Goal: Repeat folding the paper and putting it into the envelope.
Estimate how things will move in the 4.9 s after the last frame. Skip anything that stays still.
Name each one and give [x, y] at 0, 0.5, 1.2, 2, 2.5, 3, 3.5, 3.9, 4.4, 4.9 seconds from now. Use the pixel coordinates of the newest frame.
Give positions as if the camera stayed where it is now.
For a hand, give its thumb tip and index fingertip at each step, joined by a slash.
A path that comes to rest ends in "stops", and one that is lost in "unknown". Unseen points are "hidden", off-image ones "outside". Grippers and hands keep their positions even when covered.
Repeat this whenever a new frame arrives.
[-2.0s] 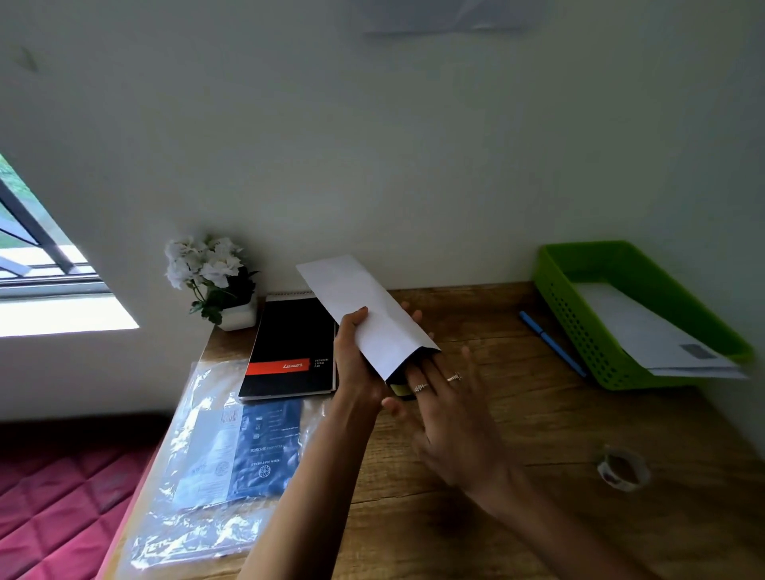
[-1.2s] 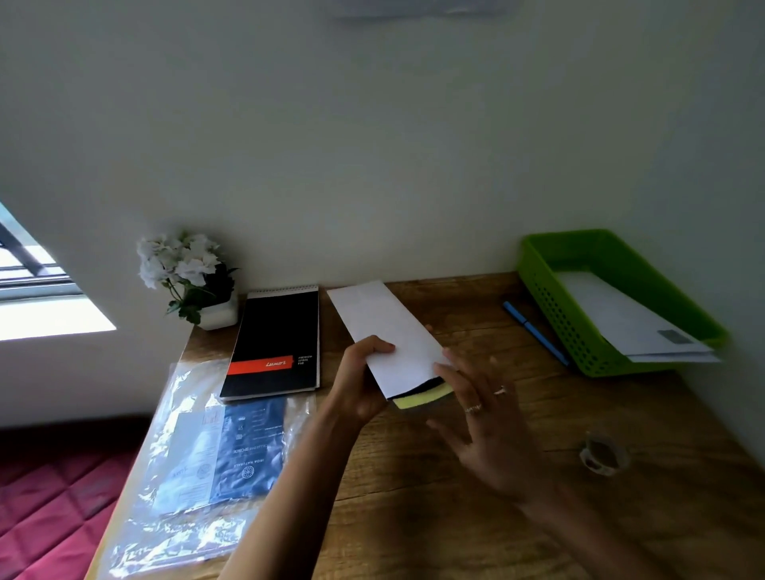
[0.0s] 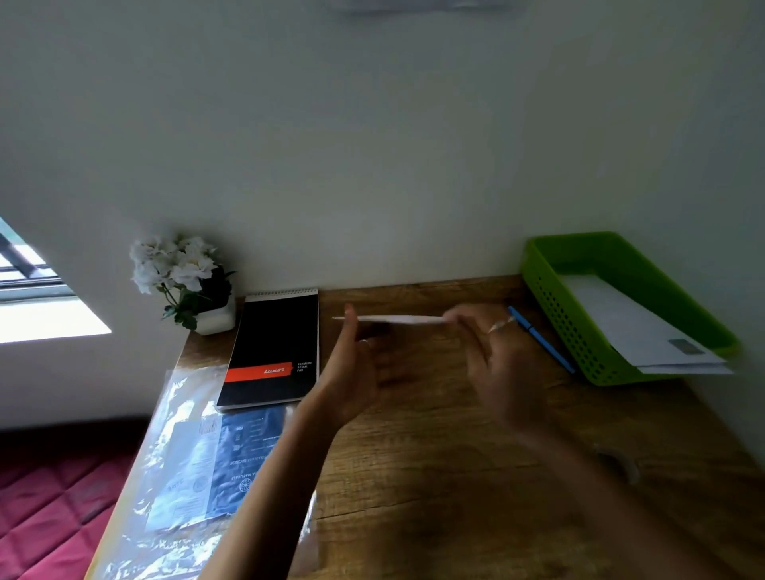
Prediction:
long white envelope: [399, 319] [423, 312] [425, 364] [434, 365] stops
roll of stamp stickers: [617, 466] [617, 466] [617, 466] [552, 424] [505, 402] [512, 397] [500, 406] [496, 404] [500, 411] [576, 464]
small beige stamp sticker: hidden hidden hidden hidden hidden hidden hidden [503, 387] [531, 367] [551, 378]
left hand: [354, 309]/[401, 336] [403, 361]/[377, 281] [416, 381]/[406, 347] [465, 400]/[462, 365] [489, 393]/[506, 373] [492, 386]/[500, 369] [503, 432]/[498, 364] [495, 432]/[492, 360] [495, 436]/[497, 368] [568, 487]/[578, 433]
right hand: [458, 321]/[448, 310] [442, 200]/[424, 199] [532, 410]/[531, 375] [526, 444]/[542, 378] [493, 428]/[488, 385] [498, 430]/[496, 374] [504, 404]/[497, 388] [506, 391]/[511, 371] [544, 364]/[550, 348] [565, 372]/[561, 362]

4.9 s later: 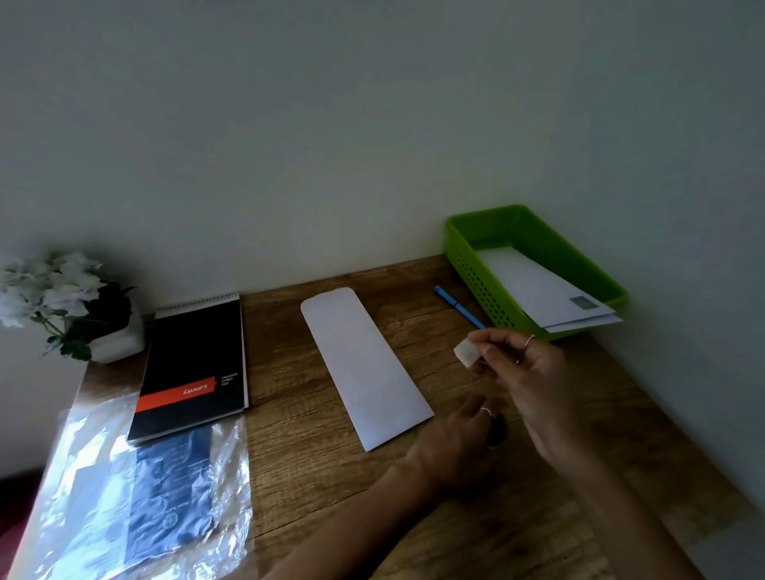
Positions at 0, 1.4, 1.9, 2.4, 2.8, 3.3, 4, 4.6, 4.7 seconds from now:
roll of stamp stickers: [495, 429] [480, 420] stops
small beige stamp sticker: [467, 352] [407, 369] [409, 377] [412, 378] [416, 382] [407, 384] [405, 402] stops
left hand: [498, 449]/[502, 397] [408, 385]/[416, 375] [411, 389]/[423, 379] [408, 375]/[418, 373] [403, 377]/[414, 359] [383, 374]/[392, 347] [398, 414]/[398, 380] [396, 423]/[398, 401] [395, 425]/[396, 405]
right hand: [480, 343]/[474, 335] [423, 363]/[420, 357] [414, 362]/[410, 361] [414, 371]/[410, 355] [409, 377]/[414, 356] [411, 386]/[401, 371] [406, 395]/[395, 378] stops

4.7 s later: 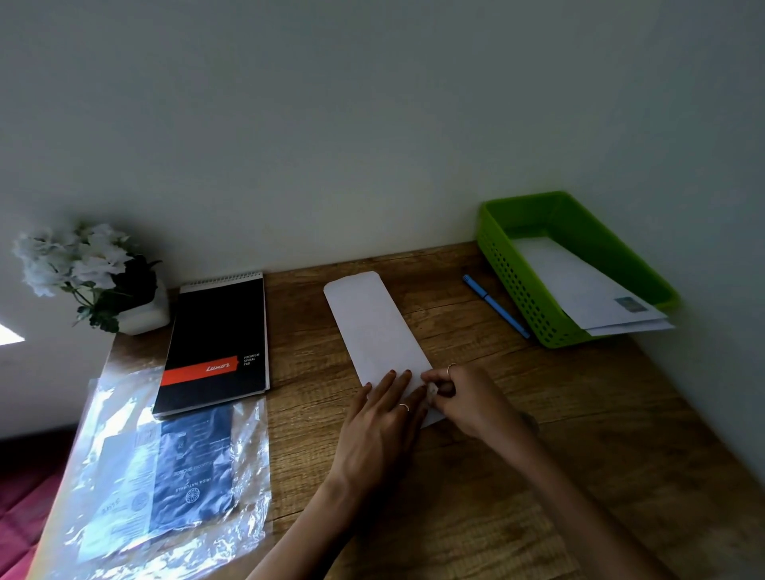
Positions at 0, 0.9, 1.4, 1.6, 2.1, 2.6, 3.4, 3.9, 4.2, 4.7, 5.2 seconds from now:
long white envelope: [382, 343] [382, 343] [382, 343] [382, 343] [382, 343] [382, 343] [382, 343] [386, 349] [390, 343] [537, 260] [604, 282]
left hand: [417, 419]/[418, 397] [420, 420]/[420, 392] [423, 411]/[419, 381] [422, 415]/[420, 376] [423, 415]/[421, 375] [422, 417]/[419, 374] [427, 412]/[417, 370] [403, 379]/[373, 342] [396, 374]/[375, 340] [432, 357]/[410, 322] [423, 373]/[398, 335]
right hand: [427, 389]/[418, 365] [443, 406]/[425, 366] [440, 415]/[425, 363] [448, 420]/[430, 374] [450, 428]/[428, 385] [450, 408]/[426, 365] [442, 409]/[428, 378] [417, 376]/[427, 351] [416, 371]/[418, 346] [587, 299]/[588, 268] [656, 284]/[665, 294]

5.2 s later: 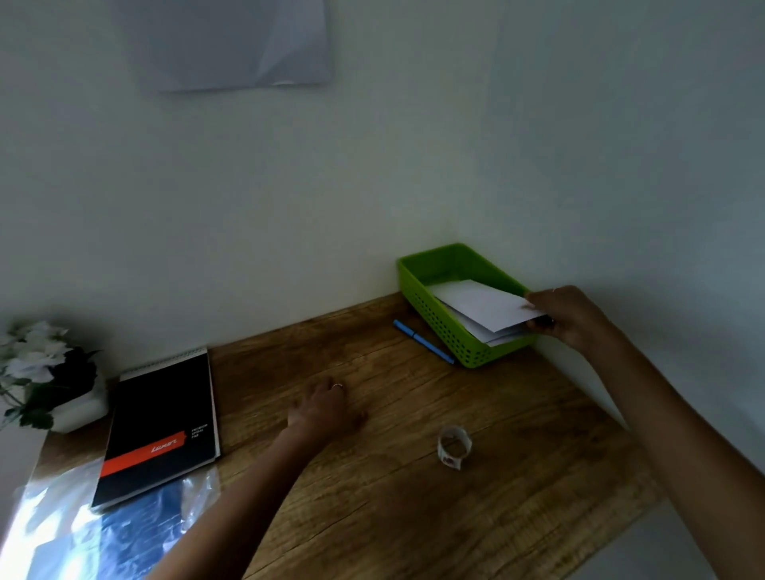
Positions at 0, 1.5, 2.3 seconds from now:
roll of stamp stickers: [453, 446] [383, 355] [371, 336]
left hand: [367, 411]/[342, 383] [289, 391]/[269, 371] [276, 387]/[257, 368]
right hand: [524, 299]/[530, 304] [379, 355]/[382, 359] [370, 332]/[370, 326]

